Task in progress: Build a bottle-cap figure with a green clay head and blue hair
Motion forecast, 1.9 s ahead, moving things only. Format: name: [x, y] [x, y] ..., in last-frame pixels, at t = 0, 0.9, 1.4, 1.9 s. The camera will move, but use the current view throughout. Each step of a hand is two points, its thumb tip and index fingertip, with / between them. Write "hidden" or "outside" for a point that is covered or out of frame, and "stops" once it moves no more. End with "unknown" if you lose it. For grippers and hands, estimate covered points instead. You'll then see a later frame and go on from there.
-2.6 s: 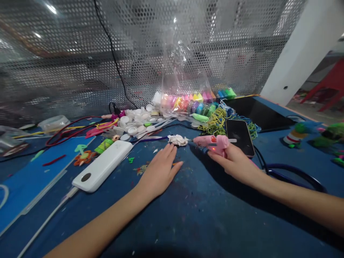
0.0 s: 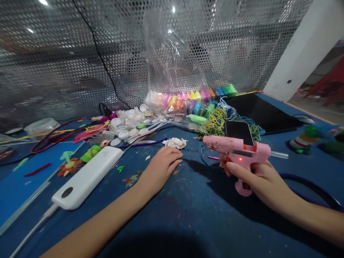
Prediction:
pink hot glue gun: [240, 152] [239, 149] [223, 145] [204, 129]
left hand: [182, 160]/[185, 159] [156, 142]/[157, 151] [158, 176]/[164, 161] [154, 197]/[170, 193]
right hand: [225, 164]/[225, 172] [225, 160]/[227, 170] [217, 156]/[220, 168] [202, 138]/[200, 138]

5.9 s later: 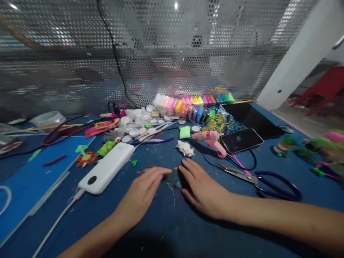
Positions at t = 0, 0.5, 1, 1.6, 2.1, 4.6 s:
left hand: [163, 178]/[172, 173] [152, 201]/[164, 191] [127, 177]/[137, 174] [128, 180]/[134, 181] [131, 180]/[137, 179] [177, 192]/[175, 166]
right hand: [185, 192]/[178, 172] [183, 179]/[171, 173] [150, 183]/[143, 182] [147, 184]/[139, 185] [145, 184]/[138, 185] [167, 219]/[167, 212]

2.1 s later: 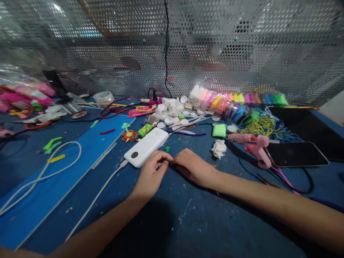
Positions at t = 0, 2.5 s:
left hand: [168, 160]/[173, 161] [208, 185]/[207, 159]
right hand: [177, 168]/[171, 167] [203, 208]/[201, 201]

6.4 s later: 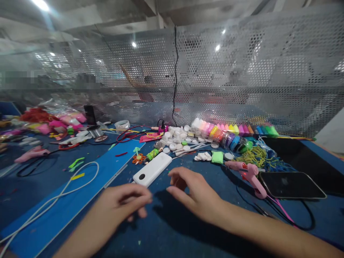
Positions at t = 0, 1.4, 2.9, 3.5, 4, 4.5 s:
black smartphone: [291, 185] [291, 185] [291, 185] [272, 176] [324, 199] [339, 216]
tangle of yellow, green and blue yarn: [263, 158] [263, 158] [263, 158] [263, 158] [263, 158] [257, 155]
clear bag of colorful clay packets: [218, 134] [218, 134] [218, 134] [221, 128] [215, 124] hidden
left hand: [145, 199]/[147, 201] [197, 176]/[196, 159] [196, 187]/[208, 188] [224, 136]/[229, 131] [223, 128]/[224, 122] unknown
right hand: [169, 189]/[168, 181] [195, 160]/[193, 164] unknown

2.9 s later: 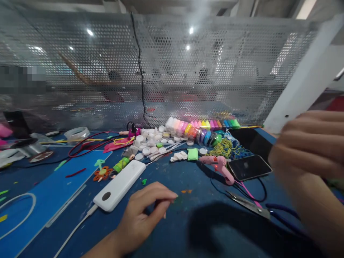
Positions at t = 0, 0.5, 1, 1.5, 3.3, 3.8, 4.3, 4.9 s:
black smartphone: [249, 168] [239, 166] [274, 176] [284, 187] stops
tangle of yellow, green and blue yarn: [230, 149] [230, 149] [230, 149] [226, 149] [256, 144] stops
clear bag of colorful clay packets: [192, 132] [194, 128] [189, 124] hidden [194, 129] stops
left hand: [168, 200]/[179, 199] [197, 136]/[201, 129] [196, 127]/[196, 122] unknown

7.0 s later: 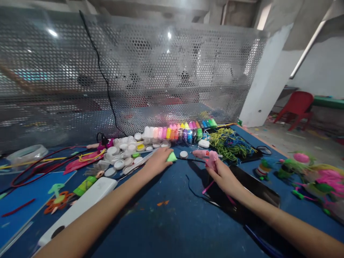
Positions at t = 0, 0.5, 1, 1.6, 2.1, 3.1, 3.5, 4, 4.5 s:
pink hot glue gun: [210, 158] [198, 149] [198, 153] [195, 154] [192, 176] [185, 185] [186, 176] stops
green clay packet: [171, 157] [174, 178] [173, 185] [182, 202] [170, 193] [170, 191] stops
black smartphone: [255, 186] [255, 186] [248, 184] [242, 185] stops
left hand: [174, 159]/[174, 151] [174, 188]/[178, 170] [169, 192]/[178, 177] [179, 208]/[188, 199] [161, 192]/[162, 184] [162, 194]/[166, 196] [156, 185]/[159, 188] [167, 195]/[164, 187] [162, 186]/[163, 191]
right hand: [207, 167]/[202, 160] [197, 156]/[197, 151] [233, 179]/[232, 170] [205, 166]/[208, 159] [207, 189]/[212, 197] [201, 203]/[204, 208] [202, 191]/[206, 204] [202, 192]/[207, 206] [203, 191]/[208, 206]

